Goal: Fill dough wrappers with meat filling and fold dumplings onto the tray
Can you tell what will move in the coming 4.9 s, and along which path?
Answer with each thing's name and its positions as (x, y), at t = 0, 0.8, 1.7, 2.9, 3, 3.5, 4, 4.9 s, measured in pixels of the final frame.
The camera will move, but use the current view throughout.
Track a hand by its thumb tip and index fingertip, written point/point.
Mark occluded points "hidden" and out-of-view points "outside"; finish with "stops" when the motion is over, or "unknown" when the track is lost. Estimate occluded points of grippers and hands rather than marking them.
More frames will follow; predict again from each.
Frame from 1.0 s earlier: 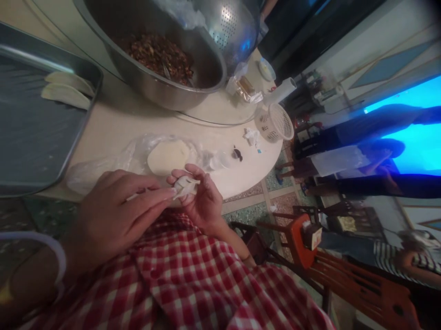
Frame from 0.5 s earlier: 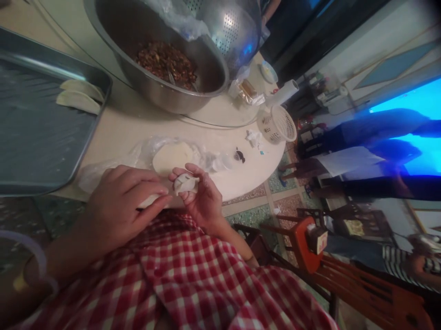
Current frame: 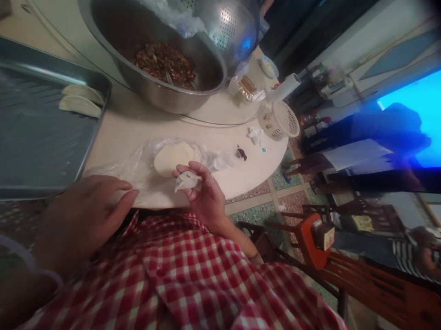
filled white dough dumpling: (187, 182) (185, 177) (183, 179) (190, 178) (191, 181) (201, 184) (197, 185) (202, 185)
right hand: (205, 171)/(191, 165) (210, 167)/(187, 156) (193, 186)/(193, 187) (217, 180)/(218, 188) (217, 182)/(214, 186) (214, 188)/(209, 190) (212, 185)/(209, 190) (213, 183)/(211, 188)

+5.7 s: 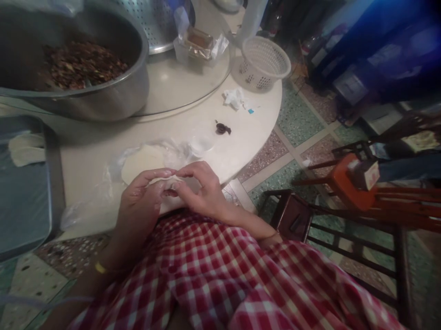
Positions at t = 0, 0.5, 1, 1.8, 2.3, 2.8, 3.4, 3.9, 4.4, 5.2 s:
filled white dough dumpling: (167, 183) (169, 183) (166, 181) (187, 195) (189, 191) (187, 190) (201, 194) (191, 188) (197, 187) (204, 185)
left hand: (169, 183)/(168, 178) (169, 180)/(167, 180) (168, 178)/(165, 176) (184, 191)/(187, 190) (184, 192)/(191, 187) (180, 194)/(189, 181) (188, 198)/(193, 190) (187, 188)/(191, 184) unknown
right hand: (177, 181)/(175, 179) (180, 182)/(176, 181) (182, 185)/(179, 182) (200, 153)/(167, 159) (193, 161)/(170, 155) (204, 161)/(173, 157) (220, 164)/(182, 156) unknown

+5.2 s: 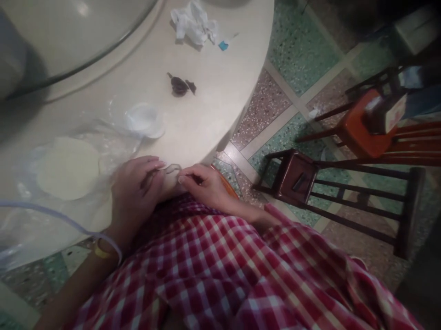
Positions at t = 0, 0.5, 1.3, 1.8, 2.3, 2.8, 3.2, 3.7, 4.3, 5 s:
filled white dough dumpling: (170, 175) (174, 168) (174, 168) (174, 167) (173, 167) (174, 167) (173, 165) (177, 166) (171, 166) (170, 166)
left hand: (162, 171)/(165, 165) (174, 166)/(172, 165) unknown
right hand: (177, 176)/(174, 178) (175, 172)/(171, 176) (174, 168)/(178, 174) (172, 166)/(175, 174) (174, 167)/(174, 173) (175, 167)/(177, 174) (178, 167)/(173, 170) (194, 161)/(187, 161) (176, 157)/(175, 162) (174, 161)/(172, 166)

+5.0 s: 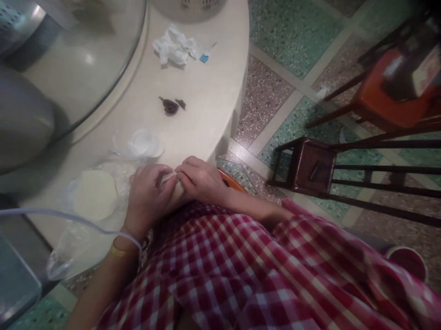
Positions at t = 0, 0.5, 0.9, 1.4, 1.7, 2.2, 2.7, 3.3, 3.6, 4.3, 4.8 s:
filled white dough dumpling: (174, 179) (179, 177) (184, 175) (178, 179) (182, 196) (182, 195) (183, 193) (173, 190) (178, 185) (182, 183) (181, 183)
left hand: (173, 175)/(173, 174) (175, 175)/(176, 178) (181, 173)/(183, 175) (177, 176)/(178, 178) (179, 194)/(184, 192) (182, 196)/(185, 192) (184, 195)/(184, 194) (167, 187)/(167, 187) (176, 179)/(177, 181) (183, 180)/(182, 183) (182, 178)/(182, 175)
right hand: (176, 174)/(176, 178) (194, 163)/(184, 163) (198, 163)/(188, 164) (200, 160)/(195, 160) (178, 163)/(153, 187) (176, 165)/(146, 188) (175, 166)/(149, 178) (175, 171)/(159, 168) (184, 182)/(179, 178) (188, 173)/(187, 176) (189, 178)/(181, 177)

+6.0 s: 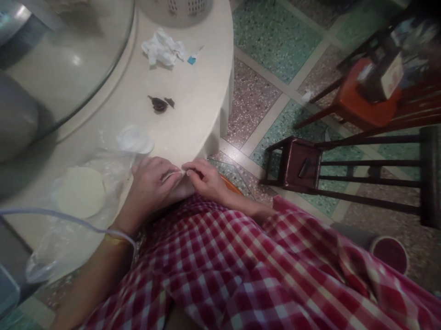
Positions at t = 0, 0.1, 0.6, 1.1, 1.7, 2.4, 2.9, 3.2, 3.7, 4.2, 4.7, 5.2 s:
filled white dough dumpling: (177, 178) (176, 178) (175, 176) (176, 180) (169, 197) (161, 202) (159, 201) (160, 200) (164, 198) (167, 196) (163, 193) (164, 192)
left hand: (179, 172)/(178, 176) (180, 170)/(178, 178) (176, 173)/(179, 170) (176, 174)/(176, 176) (169, 200)/(172, 200) (168, 206)/(171, 200) (168, 200)/(170, 201) (169, 200)/(172, 197) (171, 203)/(177, 198) (159, 198)/(165, 193) (152, 198)/(155, 194) (154, 195)/(157, 195)
right hand: (188, 171)/(179, 170) (190, 170)/(182, 170) (189, 172)/(183, 171) (195, 164)/(190, 172) (160, 177)/(146, 186) (159, 177)/(137, 188) (161, 177)/(134, 185) (161, 171)/(134, 190) (163, 173)/(138, 189) (166, 171)/(132, 176) (167, 168)/(130, 171) (166, 166)/(132, 166)

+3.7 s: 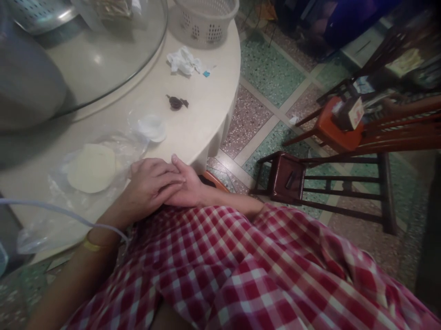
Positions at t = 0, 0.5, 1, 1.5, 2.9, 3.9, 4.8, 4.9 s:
filled white dough dumpling: (171, 182) (174, 181) (170, 179) (171, 177) (161, 176) (159, 179) (163, 183) (164, 182)
left hand: (179, 184)/(183, 183) (168, 180)/(172, 178) (160, 181)/(163, 178) (163, 177)/(166, 178) (146, 177)/(145, 173) (148, 180)/(150, 180) (154, 180)/(162, 180) (158, 181)/(165, 175)
right hand: (170, 162)/(150, 169) (173, 160)/(147, 157) (175, 157)/(144, 153) (175, 155)/(145, 150) (174, 152)/(150, 146) (168, 156)/(144, 152) (166, 160)/(138, 154) (166, 159)/(138, 154)

